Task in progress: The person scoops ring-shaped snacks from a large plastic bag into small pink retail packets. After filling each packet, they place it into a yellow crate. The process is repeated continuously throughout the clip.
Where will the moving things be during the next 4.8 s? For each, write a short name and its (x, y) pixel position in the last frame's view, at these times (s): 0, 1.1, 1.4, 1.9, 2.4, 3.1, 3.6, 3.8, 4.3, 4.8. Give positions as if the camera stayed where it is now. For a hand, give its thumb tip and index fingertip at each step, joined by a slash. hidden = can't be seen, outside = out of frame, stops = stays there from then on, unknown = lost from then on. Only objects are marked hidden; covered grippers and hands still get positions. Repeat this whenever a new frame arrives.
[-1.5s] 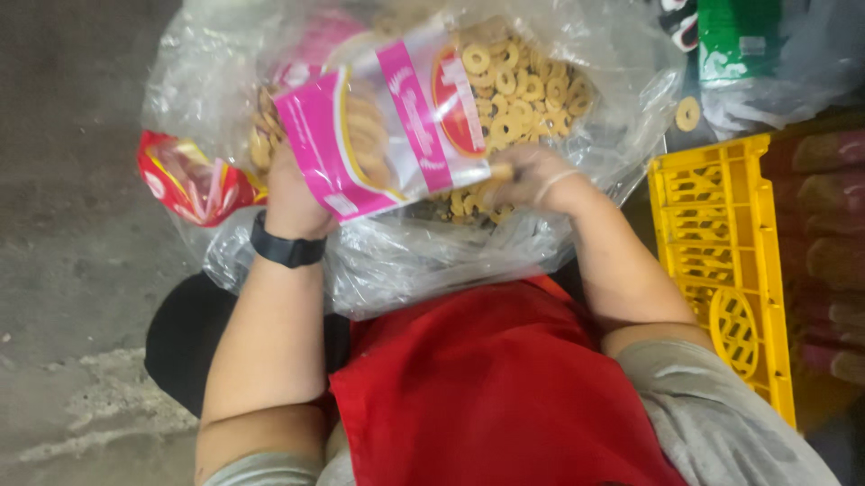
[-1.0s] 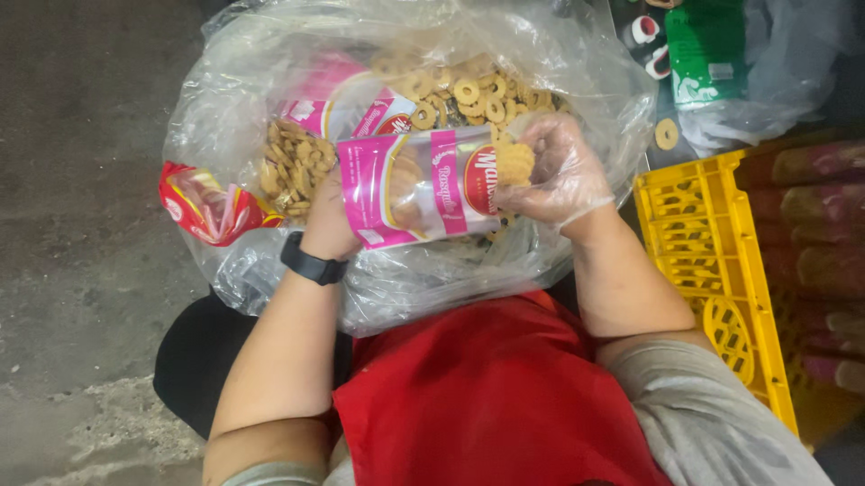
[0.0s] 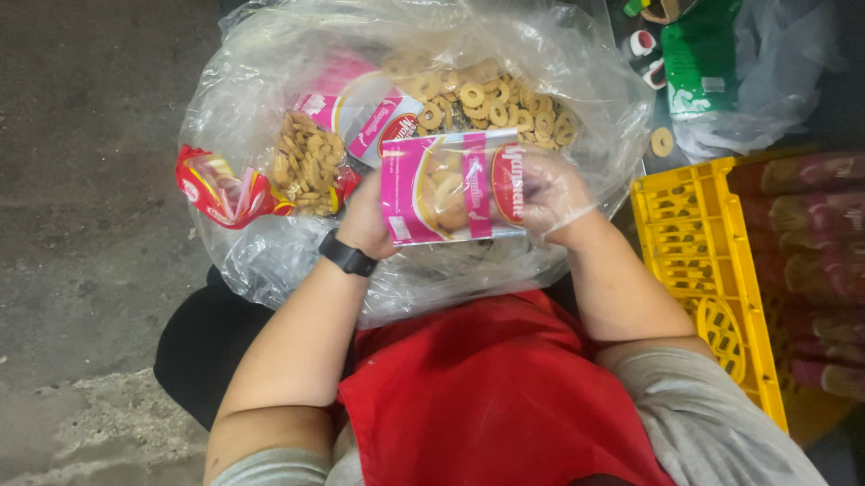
pink and clear snack packet: (453, 188) (788, 183) (741, 268) (813, 318) (803, 323) hidden hidden hidden hidden hidden
pink and clear snack packet: (357, 108) (357, 108) (357, 108) (357, 108) (357, 108) (357, 108) (357, 99) (367, 99) (451, 219) (478, 246)
left hand: (408, 165)/(437, 155) (382, 212)/(406, 166) (389, 218)/(409, 181) (387, 209)/(375, 171) (337, 193)/(330, 172) (375, 175)/(365, 152) (380, 140)/(374, 146) (389, 137)/(373, 142) (432, 239)/(421, 236) (465, 235)/(446, 245)
right hand: (491, 210)/(485, 177) (797, 250)/(797, 230) (739, 299)/(730, 278) (845, 335)/(858, 324) (820, 327)/(833, 318) (729, 300)/(738, 285) (612, 268)/(610, 240) (551, 251)/(544, 226) (474, 262)/(454, 242) (504, 263)/(502, 256)

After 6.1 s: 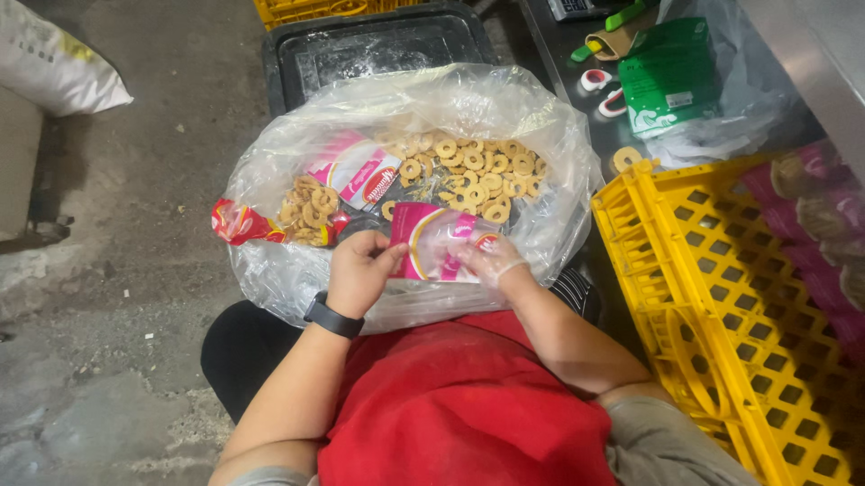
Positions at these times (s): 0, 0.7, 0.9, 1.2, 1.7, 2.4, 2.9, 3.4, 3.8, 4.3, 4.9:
pink and clear snack packet: (443, 244) (434, 235) (429, 234) (434, 239) (352, 198) (341, 182) (343, 180) (315, 174) (317, 174) (333, 182) (334, 180)
left hand: (403, 249)/(390, 255) (388, 237)/(388, 233) (386, 238)/(388, 235) (413, 270)/(411, 210) (358, 237)/(338, 174) (363, 230)/(322, 163) (363, 229)/(325, 163) (357, 215)/(286, 161) (357, 218)/(283, 161) (363, 229)/(295, 167) (363, 228)/(296, 166)
right hand: (456, 245)/(460, 243) (461, 235)/(459, 239) (466, 230)/(458, 236) (450, 245)/(449, 249) (447, 192)/(449, 193) (416, 126)/(428, 121) (368, 122)/(385, 109) (394, 166)/(382, 137) (363, 161)/(355, 138) (461, 169)/(459, 162) (455, 162)/(436, 153)

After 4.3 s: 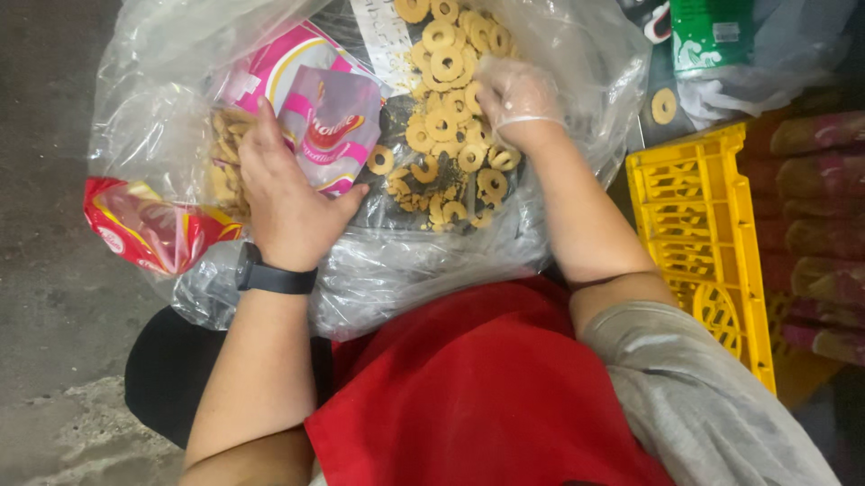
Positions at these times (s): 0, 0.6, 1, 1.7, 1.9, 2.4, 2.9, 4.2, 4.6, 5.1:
pink and clear snack packet: (331, 131) (333, 127) (339, 128) (340, 128) (341, 127) (343, 128) (343, 130) (347, 130) (369, 142) (373, 143)
stack of ring-shaped cookies: hidden hidden hidden hidden hidden hidden hidden (460, 138) (450, 94) (437, 93)
left hand: (361, 188)/(254, 100) (362, 188)/(254, 97) (362, 190)/(259, 100) (364, 189)/(256, 99) (363, 189)/(257, 99) (364, 189)/(258, 99) (364, 191)/(259, 100) (364, 189)/(265, 100) (367, 193)/(317, 108) (348, 188)/(333, 111)
right hand: (473, 94)/(466, 82) (462, 81)/(432, 62) (500, 76)/(503, 59) (416, 106)/(429, 97) (440, 85)/(435, 77) (414, 106)/(424, 88) (418, 127)/(416, 96) (459, 153)/(454, 109) (439, 125)/(439, 80) (431, 123)/(433, 75)

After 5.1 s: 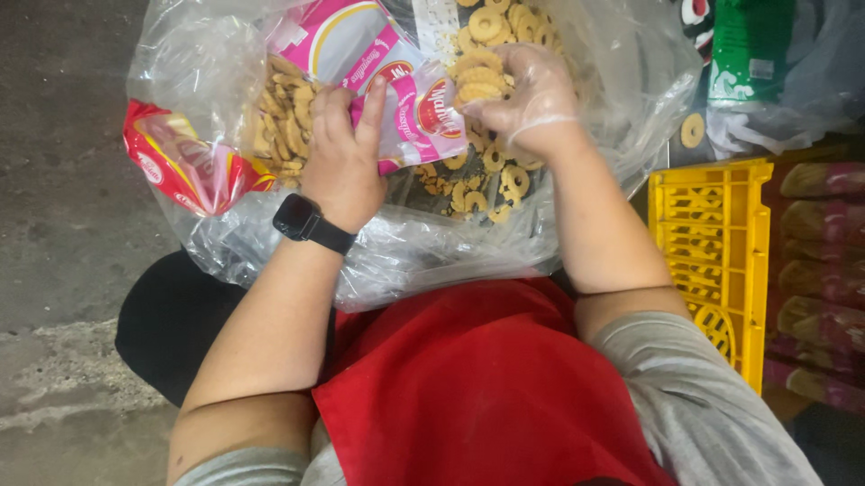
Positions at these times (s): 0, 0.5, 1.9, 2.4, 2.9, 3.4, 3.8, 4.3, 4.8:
pink and clear snack packet: (409, 119) (413, 128) (443, 151) (447, 152) (439, 157) (419, 126) (352, 84) (348, 78) (352, 75)
stack of ring-shaped cookies: (481, 80) (456, 125) (439, 151) (432, 157) (432, 161) (402, 136) (322, 111) (321, 94) (330, 92)
left hand: (374, 161)/(379, 78) (387, 164)/(381, 78) (390, 135)/(403, 115) (389, 134)/(411, 120) (399, 133)/(436, 128) (372, 105)/(406, 97) (291, 91)/(327, 102) (289, 77)/(319, 68) (294, 75)/(323, 57)
right hand: (470, 109)/(481, 61) (449, 142)/(444, 109) (496, 120)/(481, 117) (501, 106)/(487, 111) (479, 125)/(472, 133) (521, 113)/(502, 94) (509, 98)/(520, 59) (514, 82)/(515, 63) (472, 73)/(485, 46)

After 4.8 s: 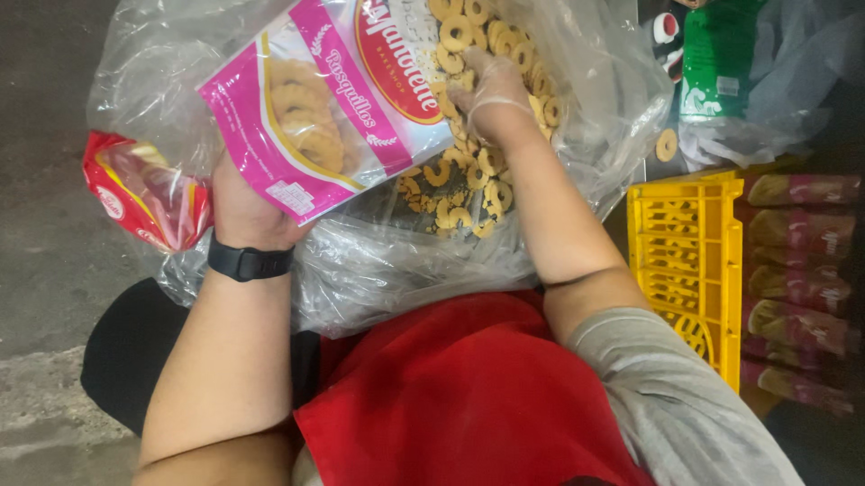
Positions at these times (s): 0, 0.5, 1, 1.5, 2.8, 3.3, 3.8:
pink and clear snack packet: (328, 101) (329, 96) (334, 105) (334, 104) (385, 148) (373, 131) (382, 146)
stack of ring-shaped cookies: (305, 119) (308, 113) (315, 122) (318, 124) (374, 155) (362, 141) (373, 154)
stack of ring-shaped cookies: hidden hidden (505, 24) hidden (512, 135) (506, 134) (488, 128)
left hand: (267, 102)/(297, 82) (265, 103)/(296, 77) (273, 99)/(292, 96) (279, 101)/(310, 76) (347, 139)/(362, 111) (329, 125)/(339, 92) (345, 138)/(364, 111)
right hand: (451, 91)/(463, 64) (441, 34)/outside (481, 14)/outside (433, 55)/(470, 3) (515, 160)/(507, 97) (492, 158)/(519, 103) (482, 159)/(498, 100)

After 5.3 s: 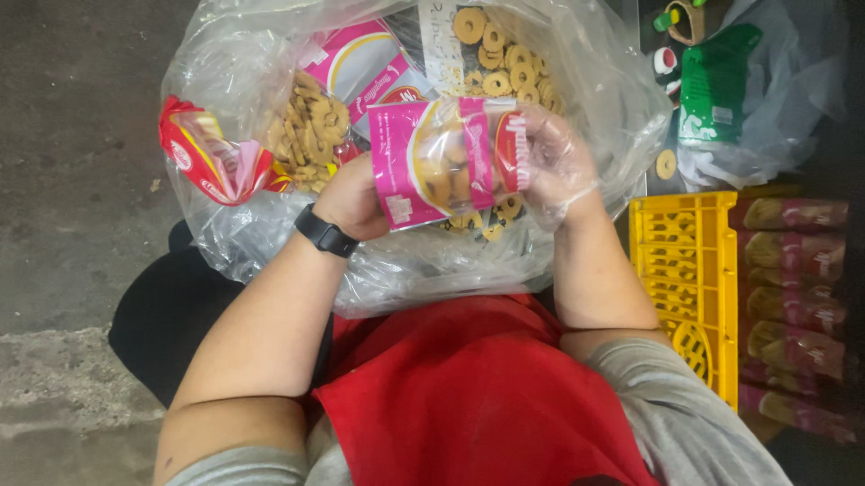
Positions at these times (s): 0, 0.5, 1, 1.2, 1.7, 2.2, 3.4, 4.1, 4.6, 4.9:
pink and clear snack packet: (449, 159) (458, 172) (459, 170) (462, 172) (462, 167) (454, 162) (771, 280) (731, 357) (748, 383) (753, 375)
left hand: (410, 147)/(446, 137) (421, 166)/(444, 136) (421, 162)/(450, 138) (424, 170)/(450, 142) (423, 165)/(450, 147) (421, 163)/(446, 136) (391, 181)/(395, 162) (367, 173)/(368, 152) (380, 163)/(384, 145) (369, 164)/(373, 145)
right hand: (498, 171)/(501, 123) (492, 173)/(496, 132) (496, 196)/(492, 159) (527, 181)/(538, 147) (522, 144)/(535, 124) (521, 156)/(509, 141) (833, 283)/(846, 277) (795, 363)/(809, 365) (818, 416)/(833, 428) (772, 372)/(782, 374)

